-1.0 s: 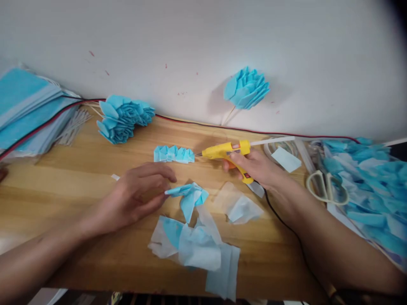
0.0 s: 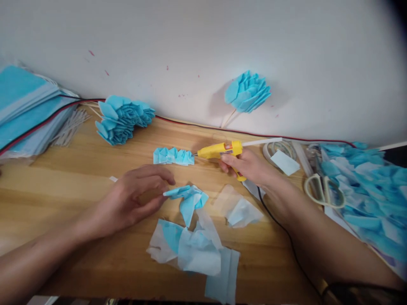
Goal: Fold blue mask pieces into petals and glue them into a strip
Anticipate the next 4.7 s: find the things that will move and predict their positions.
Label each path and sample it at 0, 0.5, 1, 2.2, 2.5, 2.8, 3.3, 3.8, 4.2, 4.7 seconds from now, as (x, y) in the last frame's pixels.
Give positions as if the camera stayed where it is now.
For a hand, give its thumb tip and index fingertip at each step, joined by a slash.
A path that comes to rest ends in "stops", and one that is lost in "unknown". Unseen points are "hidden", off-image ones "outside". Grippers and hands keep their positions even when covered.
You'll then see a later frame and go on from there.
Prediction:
yellow hot glue gun: (223, 151) (222, 158) (299, 220) hidden hidden hidden hidden hidden hidden hidden
folded blue mask petal: (177, 192) (175, 183) (170, 170) (211, 158) (199, 155) (196, 158) (197, 158) (194, 160) (200, 157) (197, 160)
left hand: (163, 192)/(174, 192) (166, 186)/(162, 191) (169, 181)/(162, 183) (172, 169)/(171, 171) (168, 168)/(168, 173) (167, 168)/(168, 173) (173, 165)/(171, 170) (174, 165)/(168, 172) (175, 167)/(169, 173) (173, 169)/(167, 177)
right hand: (217, 156)/(224, 168) (218, 173)/(215, 139) (322, 239)/(315, 205) (211, 152)/(218, 156) (202, 148)/(204, 153) (200, 151)/(202, 155) (199, 151)/(200, 156) (197, 152)/(197, 157) (204, 149)/(205, 154) (201, 152)/(202, 157)

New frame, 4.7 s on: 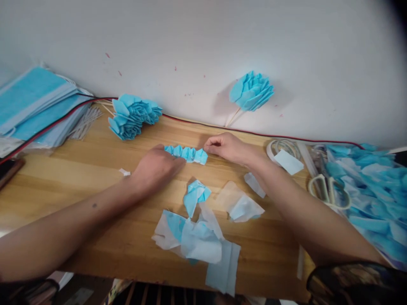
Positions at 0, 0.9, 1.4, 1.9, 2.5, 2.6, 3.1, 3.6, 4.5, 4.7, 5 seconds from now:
left hand: (178, 163)/(172, 172) (177, 164)/(172, 172) (176, 165)/(172, 171) (178, 160)/(181, 165) (186, 163)/(180, 170) (186, 163)/(179, 170) (185, 162)/(180, 168) (180, 163)/(183, 161) (172, 161)/(170, 164) (175, 169)/(169, 173) (179, 185)/(177, 182)
right hand: (205, 149)/(205, 154) (211, 143)/(206, 139) (203, 149)/(202, 143) (201, 148)/(199, 144) (203, 148)/(200, 142) (209, 141)/(206, 137) (208, 160)/(197, 161) (205, 161)/(193, 160) (213, 157)/(193, 150) (275, 177)/(250, 153) outside

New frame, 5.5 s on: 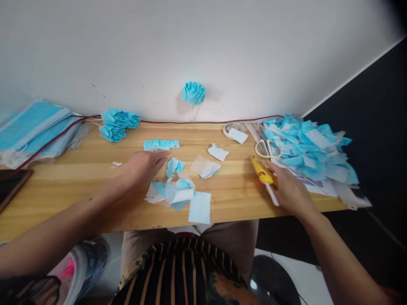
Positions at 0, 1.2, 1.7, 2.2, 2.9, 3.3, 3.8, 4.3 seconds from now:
yellow hot glue gun: (263, 173) (197, 135) (198, 136) (196, 137) (194, 136) (193, 138) (238, 149) (257, 165)
left hand: (165, 157)/(169, 156) (164, 155)/(168, 152) (164, 151)/(168, 144) (165, 155)/(170, 150) (166, 155)/(169, 152) (165, 156)/(168, 154) (164, 154)/(168, 149) (165, 153)/(167, 153)
right hand: (267, 180)/(264, 162) (190, 136)/(195, 145) (191, 135)/(195, 142) (188, 137)/(196, 147) (186, 137)/(195, 147) (187, 144)/(190, 146) (246, 155)/(240, 134) (262, 166)/(251, 152)

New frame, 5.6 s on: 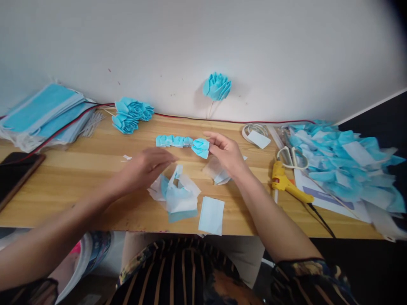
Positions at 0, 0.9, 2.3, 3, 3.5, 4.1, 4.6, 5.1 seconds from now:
folded blue mask petal: (200, 147) (201, 148) (197, 141) (201, 140) (199, 141) (199, 141) (196, 141) (195, 140)
left hand: (172, 161)/(178, 161) (191, 145)/(191, 148) (182, 146)/(184, 147) (186, 149)/(184, 153) stops
right hand: (205, 144)/(201, 134) (210, 144)/(207, 132) (202, 140)/(198, 133) (206, 138)/(202, 132) (209, 135)/(199, 138) (208, 128)/(195, 126) (200, 145)/(201, 145) (201, 144)/(199, 145)

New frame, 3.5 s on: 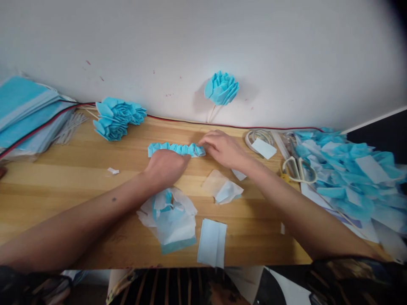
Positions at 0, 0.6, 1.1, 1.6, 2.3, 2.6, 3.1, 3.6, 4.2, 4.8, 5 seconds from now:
yellow hot glue gun: (286, 179) (286, 179) (286, 179) (286, 179) (286, 179) (286, 179) (286, 179) (286, 179) (285, 185) (285, 190) (286, 192)
left hand: (181, 162)/(181, 163) (180, 163)/(180, 165) (181, 162)/(180, 166) (181, 162)/(181, 165) (182, 160)/(182, 162) (182, 161)/(185, 161) (182, 162)/(185, 161) (182, 163)/(186, 162) (182, 157)/(181, 155) (182, 162)/(181, 163) (181, 164)/(180, 165)
right hand: (209, 145)/(197, 147) (208, 136)/(193, 133) (198, 156)/(199, 154) (200, 154)/(198, 154) (200, 163)/(196, 162) (200, 164)/(196, 164) (203, 152)/(191, 152) (208, 145)/(192, 140) (267, 195)/(252, 182) (289, 207)/(286, 183) (294, 207)/(289, 181)

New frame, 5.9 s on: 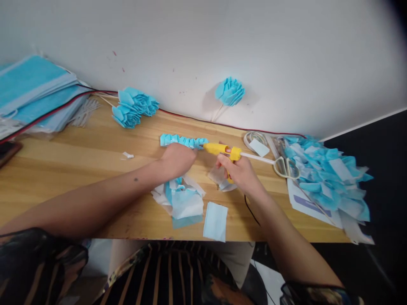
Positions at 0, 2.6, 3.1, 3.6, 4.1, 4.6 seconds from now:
yellow hot glue gun: (223, 151) (287, 183) (287, 183) (287, 183) (287, 183) hidden
left hand: (189, 155)/(193, 153) (165, 129)/(164, 128) (168, 146)/(172, 128) (172, 142)/(182, 125) (173, 136)/(186, 126) (174, 136)/(184, 127)
right hand: (217, 155)/(218, 164) (286, 191)/(283, 175) (206, 155)/(205, 126) (201, 153)/(199, 126) (196, 137)/(194, 141) (198, 140)/(199, 144)

